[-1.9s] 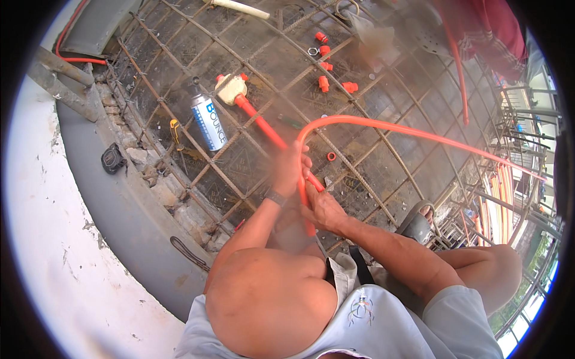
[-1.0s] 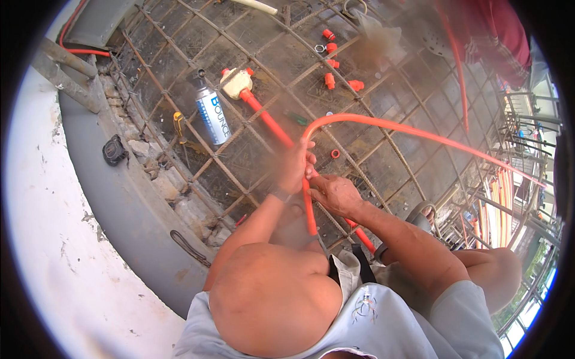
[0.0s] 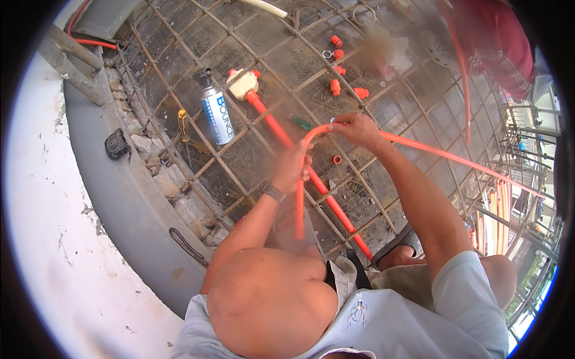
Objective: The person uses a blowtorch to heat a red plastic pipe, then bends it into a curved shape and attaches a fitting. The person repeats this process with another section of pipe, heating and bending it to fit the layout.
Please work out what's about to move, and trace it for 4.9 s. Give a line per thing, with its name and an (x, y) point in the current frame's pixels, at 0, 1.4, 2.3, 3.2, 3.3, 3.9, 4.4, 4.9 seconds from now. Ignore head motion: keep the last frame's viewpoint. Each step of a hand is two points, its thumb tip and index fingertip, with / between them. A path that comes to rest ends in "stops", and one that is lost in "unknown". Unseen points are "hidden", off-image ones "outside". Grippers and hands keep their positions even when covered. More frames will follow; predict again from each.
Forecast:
long bent red plastic pipe: (395, 139) (416, 143) (421, 147) (431, 154) (431, 153) (414, 148) stops
left hand: (302, 140)/(311, 149) (311, 132)/(316, 141) (304, 158)/(308, 167) (312, 165)/(313, 172) (313, 166)/(314, 173) (312, 164)/(313, 173) (313, 166)/(316, 166) (311, 164)/(315, 166)
right hand: (329, 128)/(338, 125) (317, 130)/(326, 135) (321, 135)/(329, 138) (302, 133)/(325, 137) (302, 134)/(324, 138) (303, 135)/(329, 137) (302, 133)/(332, 140) (306, 147)/(325, 149)

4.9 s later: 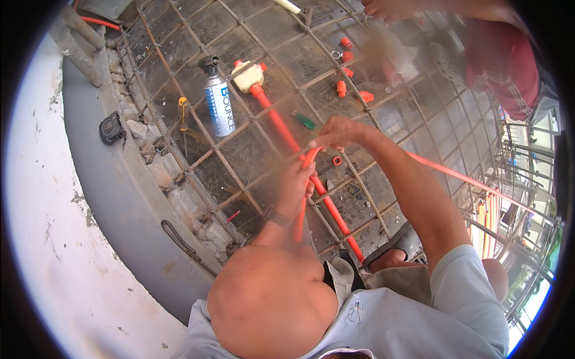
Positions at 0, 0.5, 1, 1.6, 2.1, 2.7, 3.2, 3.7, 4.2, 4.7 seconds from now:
left hand: (312, 163)/(316, 165) (321, 139)/(325, 152) (318, 135)/(322, 149) (309, 132)/(326, 149) (318, 128)/(326, 145) (332, 133)/(330, 147) (320, 128)/(324, 144) (331, 137)/(328, 143) (332, 138)/(330, 145) (342, 117)/(331, 127)
right hand: (309, 146)/(326, 149) (311, 121)/(323, 141) (332, 126)/(342, 139) (338, 126)/(346, 141) (336, 128)/(340, 140) (336, 130)/(342, 143) (334, 137)/(342, 134) (337, 137)/(343, 143) (338, 138)/(343, 144) (344, 114)/(340, 137)

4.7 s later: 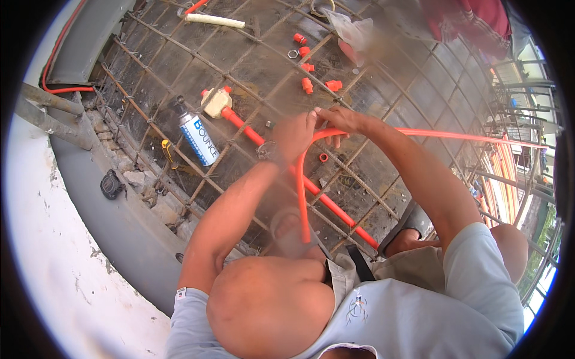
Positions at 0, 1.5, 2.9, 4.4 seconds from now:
left hand: (314, 114)/(307, 127) (337, 113)/(317, 133) (303, 134)/(305, 141) (292, 169)/(303, 172)
right hand: (315, 110)/(319, 133) (346, 137)/(354, 132) (338, 137)/(344, 135) (343, 138)/(355, 134)

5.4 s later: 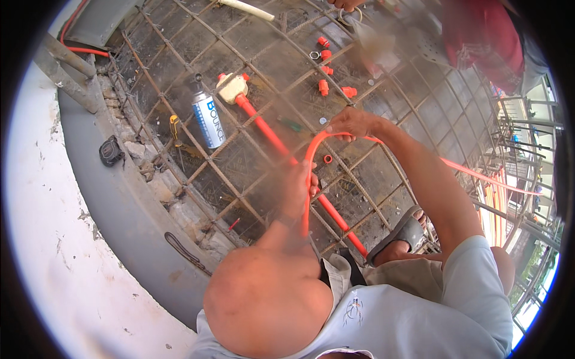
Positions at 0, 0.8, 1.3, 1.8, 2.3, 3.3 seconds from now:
long bent red plastic pipe: (374, 139) (376, 140) (428, 153) (399, 137) (375, 130) (425, 146)
left hand: (303, 162)/(314, 167) (328, 128)/(329, 144) (326, 132)/(328, 144) (307, 153)/(306, 141) (290, 33)/(310, 61) outside/(367, 47)
right hand: (327, 131)/(338, 139) (331, 127)/(336, 132) (332, 133)/(334, 136) (332, 134)/(335, 124) (310, 127)/(329, 132) (340, 125)/(353, 133)

